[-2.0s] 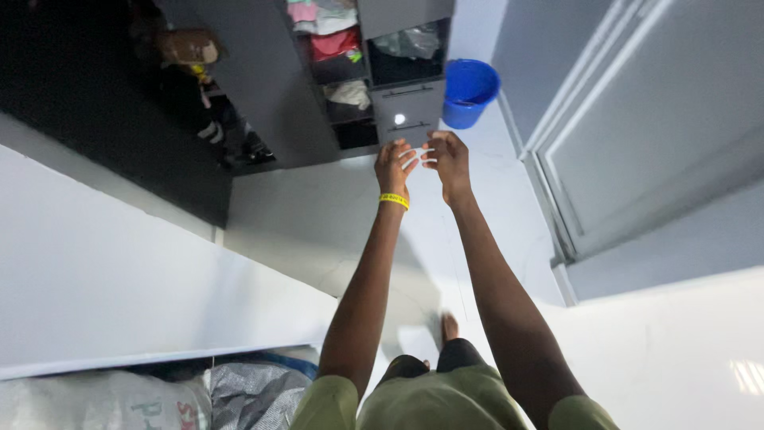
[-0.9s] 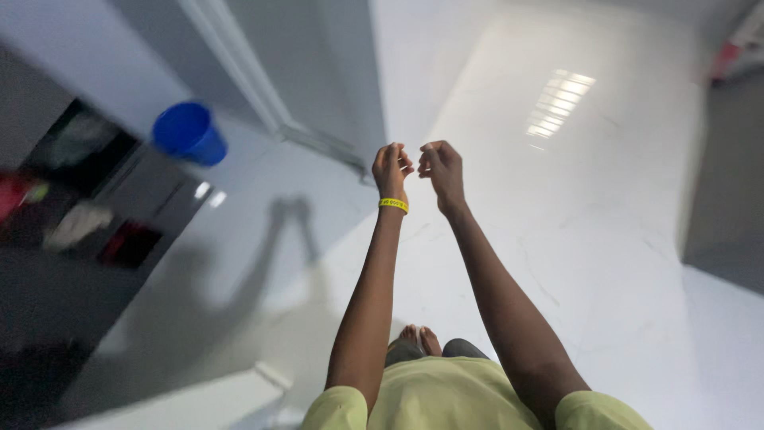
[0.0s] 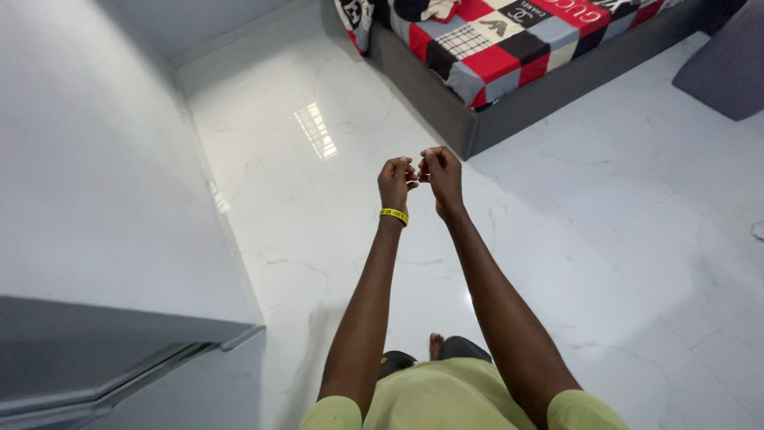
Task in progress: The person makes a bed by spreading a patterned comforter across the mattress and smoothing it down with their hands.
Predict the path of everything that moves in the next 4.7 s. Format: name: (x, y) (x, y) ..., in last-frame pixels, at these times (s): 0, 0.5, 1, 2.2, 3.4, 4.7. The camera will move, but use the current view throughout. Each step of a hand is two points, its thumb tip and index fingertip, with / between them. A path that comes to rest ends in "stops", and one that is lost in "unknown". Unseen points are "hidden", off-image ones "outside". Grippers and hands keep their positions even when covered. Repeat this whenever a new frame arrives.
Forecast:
red, black and grey patchwork comforter: (388, 12) (388, 12) (388, 12) (388, 12) (398, 4) (413, 2)
left hand: (404, 161)/(411, 163) (429, 95)/(435, 99) (409, 30)/(415, 36) outside outside outside
right hand: (430, 152)/(422, 157) (456, 94)/(450, 99) (434, 26)/(429, 32) outside outside outside/(469, 1)

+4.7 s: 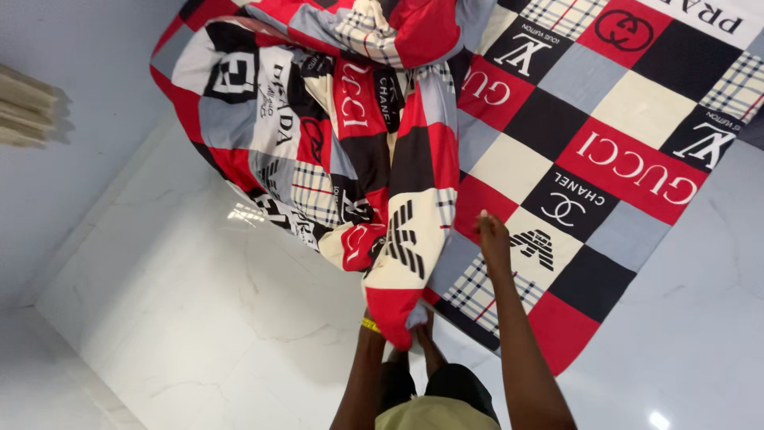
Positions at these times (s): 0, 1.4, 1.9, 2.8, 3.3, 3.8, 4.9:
red, black and grey patchwork comforter: (346, 137) (369, 133) (361, 137) (389, 139) (421, 153) (423, 145) (450, 158)
left hand: (366, 269)/(398, 260) (431, 294)/(442, 284) (467, 289)/(473, 273) (526, 349)/(531, 322) (509, 410)/(503, 373) (579, 353)/(570, 328) (678, 326)/(649, 310)
right hand: (471, 212)/(475, 218) (511, 237)/(492, 234) (507, 321)/(499, 299) (599, 221)/(558, 229) (664, 282)/(643, 266) (669, 265)/(654, 269) (733, 323)/(690, 304)

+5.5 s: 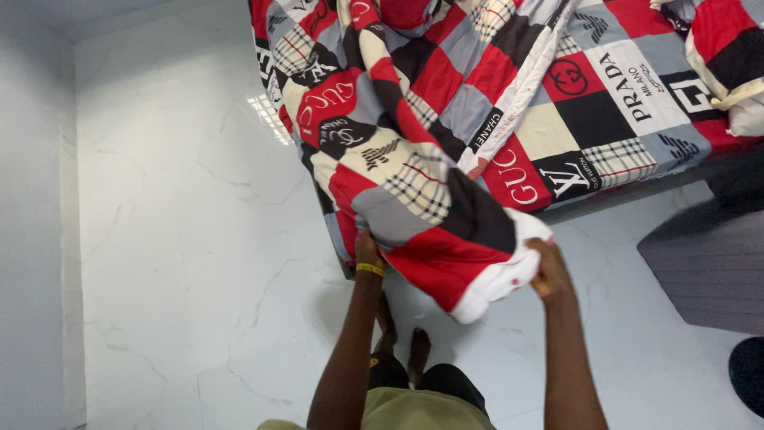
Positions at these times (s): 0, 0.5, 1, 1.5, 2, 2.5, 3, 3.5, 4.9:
red, black and grey patchwork comforter: (406, 125) (414, 120) (404, 123) (396, 129) (396, 128) (399, 118) (416, 145) (415, 151) (404, 98)
left hand: (376, 225)/(373, 212) (448, 247)/(444, 232) (342, 207)/(359, 198) (342, 220)/(345, 209) (322, 221)/(339, 221) (331, 194)/(347, 186) (396, 281)/(392, 272) (392, 264)/(391, 267) (279, 56)/(289, 57)
right hand: (509, 240)/(503, 215) (478, 260)/(462, 247) (445, 254)/(435, 250) (436, 236)/(419, 231) (462, 217)/(466, 203) (499, 160)/(507, 150) (535, 236)/(558, 227) (438, 242)/(438, 238) (314, 63)/(311, 64)

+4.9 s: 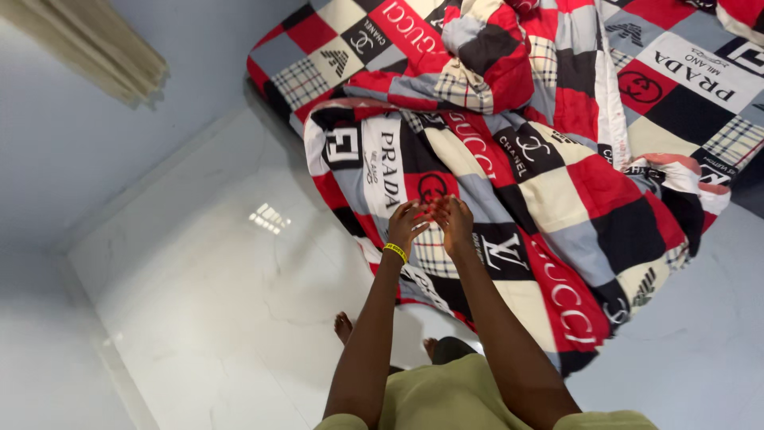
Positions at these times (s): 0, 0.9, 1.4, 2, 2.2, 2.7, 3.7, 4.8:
red, black and grey patchwork comforter: (507, 173) (507, 173) (505, 181) (491, 174) (480, 160) (462, 145) (433, 124) (437, 116)
left hand: (414, 206)/(417, 201) (372, 130)/(374, 122) (369, 137)/(377, 134) (343, 127)/(346, 130) (328, 88)/(322, 102) (338, 58)/(339, 56) (299, 40)/(309, 23) (258, 32)/(268, 39)
right hand: (452, 197)/(445, 198) (397, 135)/(395, 139) (385, 121)/(386, 128) (395, 115)/(400, 123) (373, 70)/(386, 77) (292, 78)/(294, 60) (239, 50)/(253, 47) (296, 37)/(310, 55)

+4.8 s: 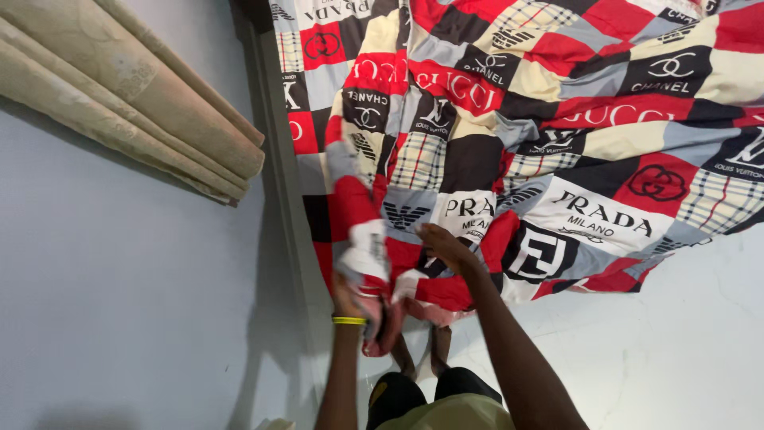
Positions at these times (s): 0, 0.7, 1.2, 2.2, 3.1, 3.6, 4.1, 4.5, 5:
red, black and grey patchwork comforter: (513, 137) (497, 140) (486, 140) (491, 156) (506, 142) stops
left hand: (354, 273)/(366, 264) (327, 219)/(311, 202) (323, 300)/(326, 296) (303, 288)/(284, 285) (546, 235)/(549, 234) (714, 190)/(710, 189) outside outside outside
right hand: (419, 227)/(422, 226) (327, 283)/(316, 261) (333, 227)/(350, 204) (372, 236)/(369, 231) (593, 254)/(584, 242) outside/(763, 209) outside outside outside

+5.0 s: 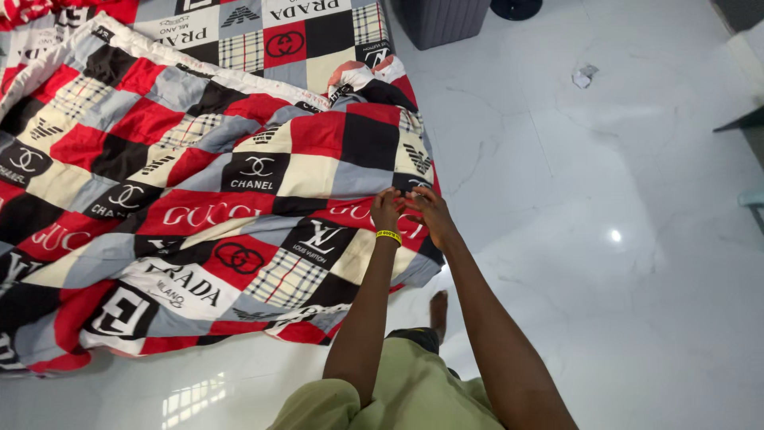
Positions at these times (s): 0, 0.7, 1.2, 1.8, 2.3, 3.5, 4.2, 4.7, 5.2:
red, black and grey patchwork comforter: (215, 197) (215, 197) (215, 197) (287, 150) (294, 145) (300, 76) (287, 57) (297, 95) (303, 86)
left hand: (390, 187)/(392, 187) (403, 126)/(400, 126) (396, 97)/(391, 101) (378, 80)/(369, 86) (385, 74)/(380, 95) outside (371, 22)/(362, 30) (370, 15)/(366, 24) (398, 54)/(410, 69)
right hand: (416, 195)/(414, 191) (422, 117)/(416, 118) (406, 89)/(400, 93) (356, 76)/(348, 67) (373, 82)/(374, 85) (353, 75)/(360, 86) outside (312, 17)/(314, 28) (341, 18)/(340, 25)

